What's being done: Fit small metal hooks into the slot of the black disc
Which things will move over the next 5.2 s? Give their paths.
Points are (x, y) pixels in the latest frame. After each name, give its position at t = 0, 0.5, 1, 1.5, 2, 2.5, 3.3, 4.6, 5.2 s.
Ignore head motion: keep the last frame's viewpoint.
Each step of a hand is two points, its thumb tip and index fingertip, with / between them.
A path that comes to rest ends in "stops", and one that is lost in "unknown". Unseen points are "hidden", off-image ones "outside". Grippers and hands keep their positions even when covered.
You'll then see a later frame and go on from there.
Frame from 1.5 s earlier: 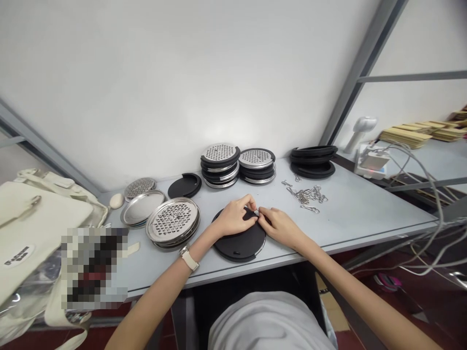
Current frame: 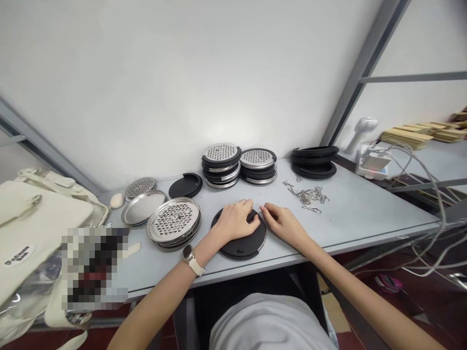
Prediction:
left hand: (256, 217)/(252, 214) (258, 220)/(254, 218) (258, 220)/(258, 215) (259, 220)/(257, 217) (260, 221)/(258, 216) (259, 220)/(264, 210) (258, 220)/(263, 214) stops
right hand: (263, 209)/(269, 221) (261, 213)/(262, 222) stops

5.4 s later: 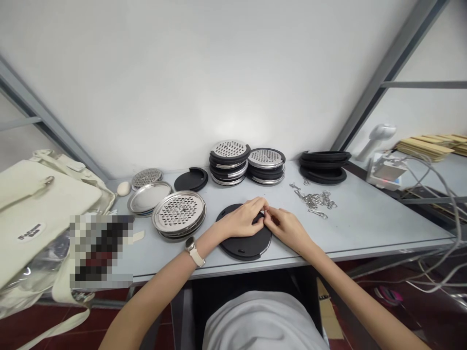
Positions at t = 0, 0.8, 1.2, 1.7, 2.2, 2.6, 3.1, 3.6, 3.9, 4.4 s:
left hand: (262, 219)/(270, 214) (262, 219)/(270, 214) (259, 216)/(269, 213) (259, 215)/(265, 206) (261, 216)/(265, 209) (261, 216)/(265, 209) (261, 217)/(268, 202) (258, 215)/(267, 203) (259, 215)/(264, 202) (260, 215)/(260, 212)
right hand: (265, 215)/(269, 223) (266, 216)/(269, 224) (265, 216)/(269, 224) (264, 212)/(263, 217) (265, 213)/(265, 221) (265, 213)/(265, 221) (266, 214)/(269, 223) (270, 208)/(278, 219) (263, 210)/(265, 218) (265, 213)/(267, 222)

